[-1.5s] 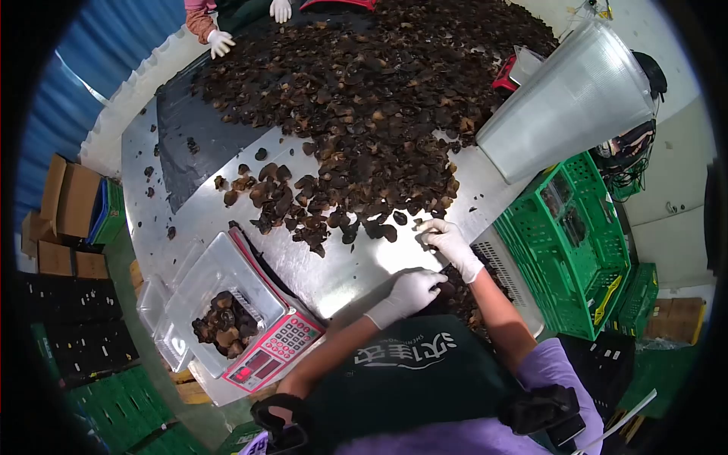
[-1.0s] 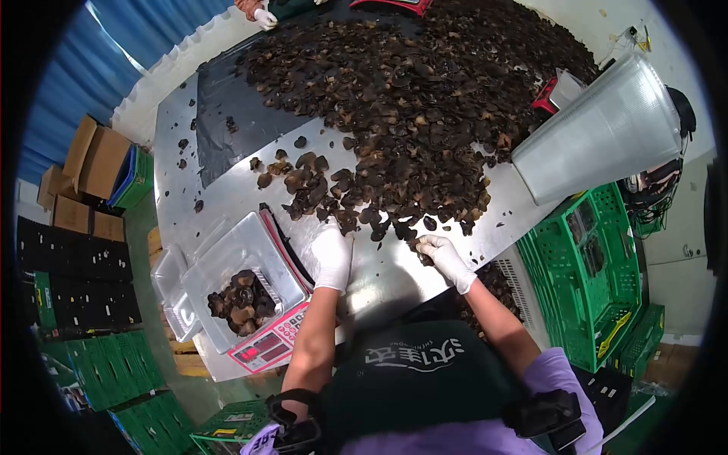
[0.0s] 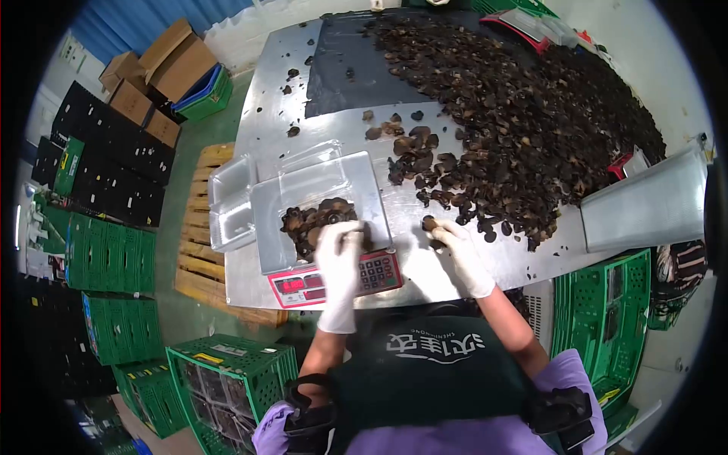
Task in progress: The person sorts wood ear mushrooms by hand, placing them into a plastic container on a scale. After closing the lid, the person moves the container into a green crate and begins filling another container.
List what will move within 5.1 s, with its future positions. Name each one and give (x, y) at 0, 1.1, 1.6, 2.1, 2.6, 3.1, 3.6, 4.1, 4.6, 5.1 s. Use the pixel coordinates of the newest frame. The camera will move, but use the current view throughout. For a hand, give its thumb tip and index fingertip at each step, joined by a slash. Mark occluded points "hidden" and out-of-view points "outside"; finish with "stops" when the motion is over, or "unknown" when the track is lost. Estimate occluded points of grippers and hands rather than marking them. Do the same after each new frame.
clear plastic clamshell container: (321, 221) (321, 221) (321, 221) (315, 220) (320, 226) (240, 294) outside (209, 444) (209, 444) hidden
handful of wood ear mushrooms: (362, 237) (335, 230) hidden hidden hidden hidden hidden hidden hidden hidden
left hand: (355, 234)/(354, 227) (263, 255)/(258, 241) (268, 205)/(264, 196) (246, 179)/(268, 179) (288, 254)/(294, 250) (247, 330)/(239, 318) outside (254, 441)/outside (259, 431)/(244, 441) (233, 278)/(223, 266)
right hand: (433, 238)/(425, 229) (490, 302)/(488, 284) (352, 263)/(349, 237) (382, 243)/(387, 227) (367, 244)/(365, 237) (280, 290)/(275, 279) (274, 329)/(271, 330) (305, 310)/(303, 312) (311, 314)/(308, 316) (356, 293)/(353, 290)

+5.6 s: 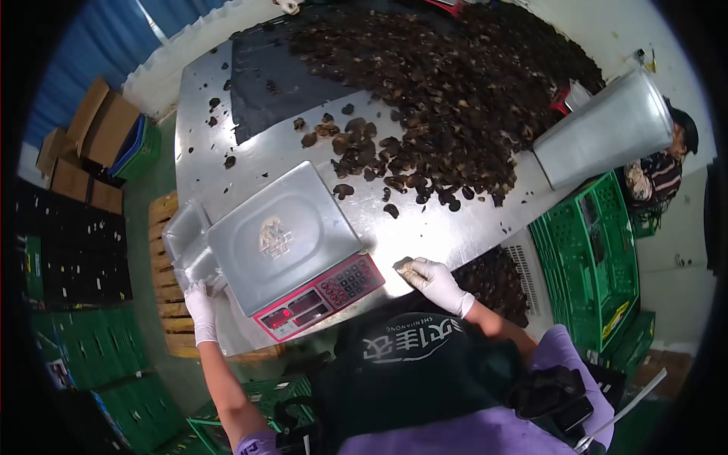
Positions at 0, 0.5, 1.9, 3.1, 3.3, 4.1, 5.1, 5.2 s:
clear plastic clamshell container: (193, 250) (181, 249) (265, 235) stops
small bunch of wood ear mushroom scraps: hidden hidden (444, 190) (458, 209) (476, 212) (506, 223) hidden hidden
handful of wood ear mushrooms: hidden hidden (381, 180) (404, 215) (404, 210) (414, 202) (275, 250) (276, 248)
left hand: (207, 288)/(206, 286) (200, 285)/(193, 284) (387, 173)/(384, 176) (405, 217)/(405, 210) (408, 211)/(408, 204) (422, 199)/(416, 198) (273, 275)/(255, 250) (276, 277)/(254, 252)
right hand: (407, 276)/(402, 271) (398, 227)/(398, 222) (444, 197)/(445, 183) (455, 204)/(452, 204) (476, 198)/(471, 197) (503, 219)/(499, 219) (305, 162)/(306, 142) (308, 143)/(313, 120)

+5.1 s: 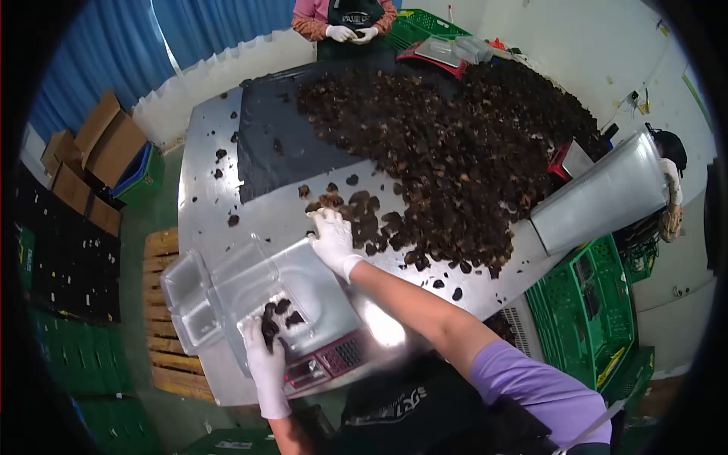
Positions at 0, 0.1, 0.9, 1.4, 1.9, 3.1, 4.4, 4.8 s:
handful of wood ear mushrooms: hidden hidden hidden hidden hidden (384, 244) (369, 261) (385, 261)
few brown wood ear mushrooms: hidden hidden hidden hidden (356, 211) (356, 211) (357, 212) (408, 220)
left hand: (274, 344)/(257, 319) (277, 347)/(257, 322) (416, 333)/(405, 309) (413, 325)/(406, 308) (410, 324)/(404, 308) (391, 247)/(385, 242) (373, 272)/(367, 266) (385, 261)/(382, 262)
right hand: (309, 236)/(311, 216) (312, 214)/(317, 191) (385, 272)/(382, 248) (310, 214)/(301, 211) (420, 242)/(411, 231) (519, 326)/(524, 335) (368, 217)/(366, 208) (401, 227)/(401, 225)

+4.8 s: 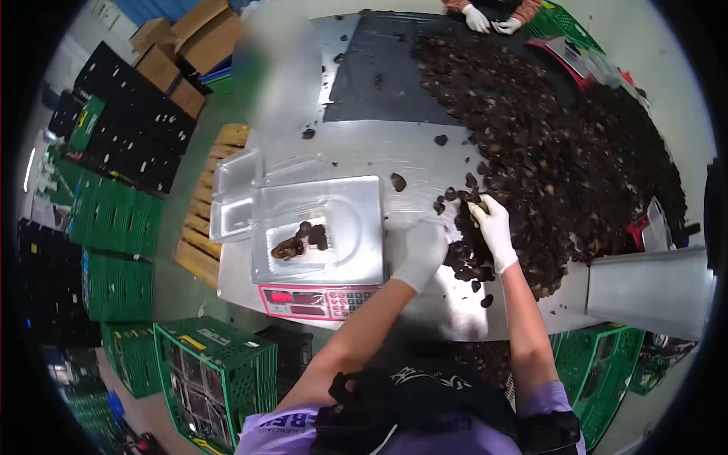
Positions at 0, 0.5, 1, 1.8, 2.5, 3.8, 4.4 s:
handful of wood ear mushrooms: (437, 233) (287, 241) (301, 250) (301, 250) (301, 250) (301, 250) hidden
few brown wood ear mushrooms: (478, 205) (306, 235) (313, 234) hidden hidden hidden hidden
brown wood ear mushroom: (398, 182) (398, 182) (398, 182) (398, 182) (407, 176) hidden (276, 235)
few brown wood ear mushrooms: hidden hidden hidden hidden (484, 205) (539, 227) (290, 242)
left hand: (437, 233)/(434, 233) (293, 246)/(281, 227) (424, 290)/(427, 270) (466, 213)/(468, 201) (414, 169)/(420, 175) (482, 191)/(481, 187) (271, 248)/(268, 236)
right hand: (468, 207)/(468, 205) (305, 253)/(318, 221) (472, 290)/(471, 283) (479, 254)/(483, 246) (479, 211)/(486, 206) (541, 225)/(533, 222) (293, 249)/(296, 228)

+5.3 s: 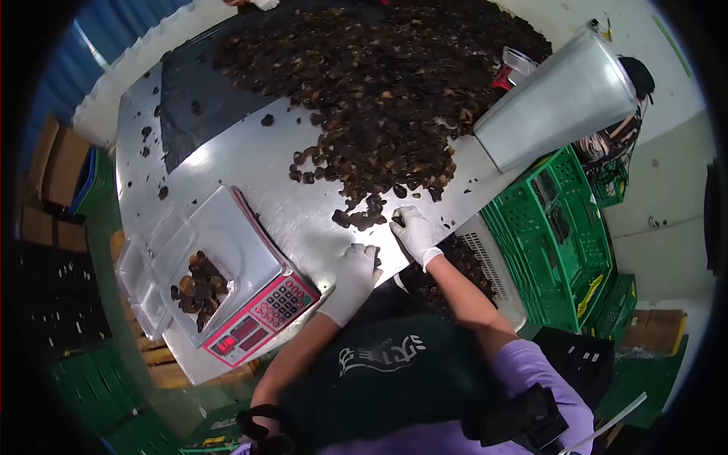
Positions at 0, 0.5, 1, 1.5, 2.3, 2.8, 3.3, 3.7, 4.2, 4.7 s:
handful of wood ear mushrooms: hidden hidden (339, 220) (339, 220) (325, 233) (348, 193) (329, 213) (333, 219) (348, 218) (367, 223)
left hand: (373, 265)/(372, 251) (379, 234)/(375, 221) (342, 232)/(337, 226) (334, 228)/(334, 217) (321, 242)/(324, 224) (342, 188)/(342, 190) (321, 206)/(330, 200) (331, 206)/(333, 202) (353, 221)/(347, 217) (371, 224)/(363, 216)
right hand: (394, 226)/(399, 216) (452, 231)/(449, 222) (396, 217)/(393, 212) (420, 201)/(423, 198) (376, 206)/(383, 205) (426, 211)/(418, 190) (367, 205)/(372, 189) (408, 196)/(403, 195) (393, 202)/(390, 200) (401, 214)/(396, 209)

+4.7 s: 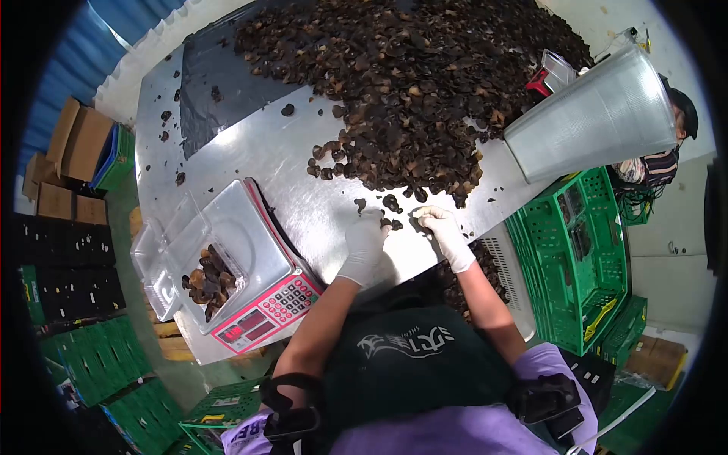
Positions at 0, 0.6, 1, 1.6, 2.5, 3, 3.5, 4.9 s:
handful of wood ear mushrooms: (383, 225) (254, 268) (191, 281) (205, 276) hidden hidden hidden hidden
left hand: (387, 227)/(380, 218) (261, 263)/(253, 259) (188, 285)/(181, 282) (358, 227)/(341, 204) (346, 183)/(328, 163) (364, 219)/(332, 201) (364, 218)/(333, 198) (355, 242)/(346, 228)
right hand: (419, 221)/(414, 215) (306, 234)/(309, 235) (200, 299)/(182, 271) (433, 235)/(434, 228) (360, 181)/(363, 155) (454, 183)/(473, 168) (453, 185)/(457, 177) (446, 227)/(440, 215)

